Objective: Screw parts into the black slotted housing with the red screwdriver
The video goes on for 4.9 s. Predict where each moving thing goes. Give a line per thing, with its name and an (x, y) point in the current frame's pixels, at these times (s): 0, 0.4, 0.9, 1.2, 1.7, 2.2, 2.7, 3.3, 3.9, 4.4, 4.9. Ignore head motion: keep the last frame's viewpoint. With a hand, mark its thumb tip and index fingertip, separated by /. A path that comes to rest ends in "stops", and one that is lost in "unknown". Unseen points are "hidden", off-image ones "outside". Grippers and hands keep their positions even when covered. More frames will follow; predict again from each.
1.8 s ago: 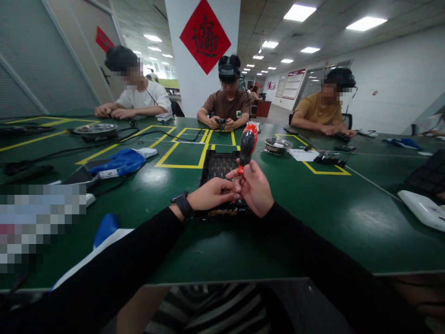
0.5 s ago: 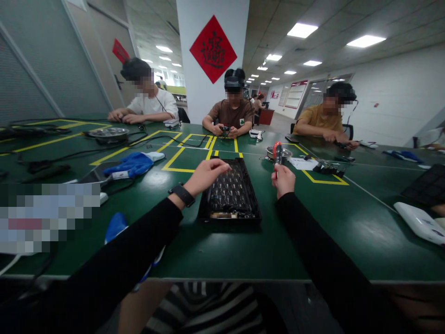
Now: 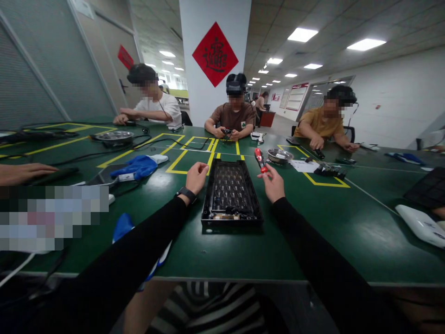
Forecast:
red and black screwdriver: (262, 166) (216, 166) (198, 185) (203, 172) stops
left hand: (208, 166)/(208, 167) (213, 138)/(217, 140) (204, 173)/(203, 166) (210, 176)/(205, 164) (206, 174)/(202, 166) stops
right hand: (264, 174)/(266, 164) (242, 179)/(236, 169) (256, 182)/(254, 181) (254, 183)/(253, 182) (241, 182)/(235, 180) (213, 211)/(212, 210) (214, 205)/(214, 205) (233, 209)/(229, 206) (231, 210)/(229, 207) (237, 207)/(235, 207) (236, 213)/(236, 211)

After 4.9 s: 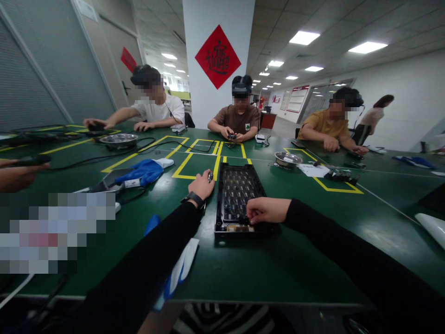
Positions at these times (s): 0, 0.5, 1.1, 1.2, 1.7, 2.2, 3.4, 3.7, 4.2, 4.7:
red and black screwdriver: (209, 179) (210, 179) (207, 176) (209, 178) (210, 176) (239, 169) (277, 174) (277, 176) (271, 191) hidden
left hand: (214, 179)/(210, 171) (215, 179)/(210, 171) (209, 167)/(205, 165) (211, 169)/(209, 169) (212, 166)/(211, 167) (245, 167)/(242, 163) (250, 196)/(251, 190) (247, 200)/(246, 198) (243, 201)/(246, 196) (240, 200)/(248, 186)
right hand: (253, 224)/(251, 222) (253, 224)/(251, 220) (265, 189)/(267, 188) (260, 193)/(262, 193) (247, 204)/(244, 202) (241, 185)/(249, 179) (278, 174)/(272, 176) (279, 174)/(271, 175) (270, 187)/(273, 199) (251, 193)/(245, 191)

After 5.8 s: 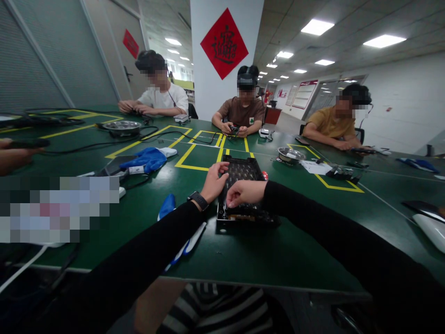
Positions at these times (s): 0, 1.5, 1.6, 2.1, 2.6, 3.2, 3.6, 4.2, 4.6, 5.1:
red and black screwdriver: (266, 176) (267, 179) (268, 179) (270, 185) (283, 165) (259, 168) (255, 174) (254, 176) stops
left hand: (226, 175)/(229, 164) (221, 171)/(222, 168) (220, 170)/(221, 167) (232, 155)/(237, 156) (233, 170)/(237, 179) (252, 200)/(250, 200) (253, 209)/(245, 204) (250, 209)/(242, 200) stops
right hand: (231, 207)/(229, 207) (265, 179)/(272, 188) (265, 180)/(271, 189) (266, 185)/(272, 190) (282, 160)/(273, 167) (260, 169)/(248, 166) (250, 181)/(247, 173) (256, 179)/(248, 174) stops

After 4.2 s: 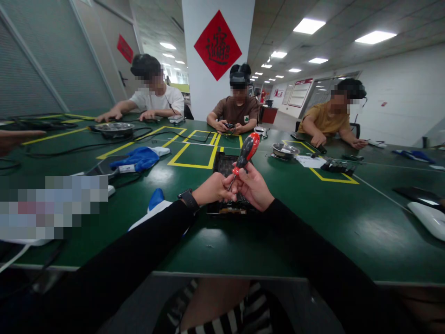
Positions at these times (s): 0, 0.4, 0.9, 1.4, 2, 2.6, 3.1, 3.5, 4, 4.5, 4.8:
red and black screwdriver: (239, 166) (240, 164) (239, 166) (243, 166) (238, 163) (239, 164) (241, 165) (247, 161) (258, 165) (260, 167) (265, 168)
left hand: (239, 201)/(231, 193) (239, 200)/(230, 195) (240, 199)/(231, 195) (240, 199)/(230, 197) (240, 199)/(229, 198) (241, 199)/(229, 197) (241, 198)/(230, 197) (240, 194)/(229, 196) (216, 165)/(212, 170) (223, 171)/(218, 173) (230, 181)/(228, 173)
right hand: (242, 169)/(235, 165) (242, 169)/(236, 168) (242, 170)/(234, 166) (247, 166)/(233, 167) (242, 170)/(234, 166) (245, 167)/(235, 165) (247, 166)/(237, 166) (246, 166)/(242, 165) (253, 166)/(255, 164) (258, 166)/(257, 169) (264, 164)/(262, 168)

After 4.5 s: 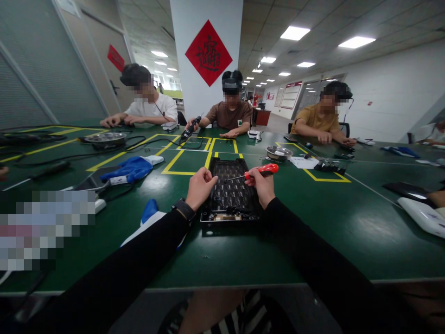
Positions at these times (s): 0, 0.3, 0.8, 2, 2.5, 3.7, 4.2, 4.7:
red and black screwdriver: (252, 173) (257, 174) (267, 170) (245, 181) stops
left hand: (216, 178)/(212, 180) (224, 187)/(222, 179) (225, 186)/(224, 182) (229, 183)/(229, 176) (230, 186)/(231, 176) (225, 176)/(230, 181) stops
right hand: (251, 171)/(250, 174) (257, 169)/(255, 173) (263, 170)/(263, 164) (230, 186)/(230, 186) (230, 188)/(230, 188) (235, 207)/(234, 209) stops

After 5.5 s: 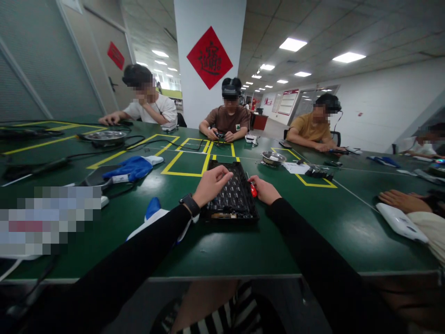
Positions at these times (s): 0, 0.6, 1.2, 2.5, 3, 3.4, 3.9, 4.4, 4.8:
red and black screwdriver: (252, 187) (273, 162) (246, 168) stops
left hand: (231, 174)/(229, 180) (230, 176)/(232, 181) (238, 198)/(235, 201) (237, 203)/(233, 205) stops
right hand: (258, 191)/(249, 183) (272, 168)/(272, 163) (254, 169)/(241, 167) (249, 174)/(238, 170) (248, 175)/(241, 172) (245, 177)/(243, 174) (247, 175)/(239, 171) (248, 175)/(240, 170) (244, 176)/(243, 174)

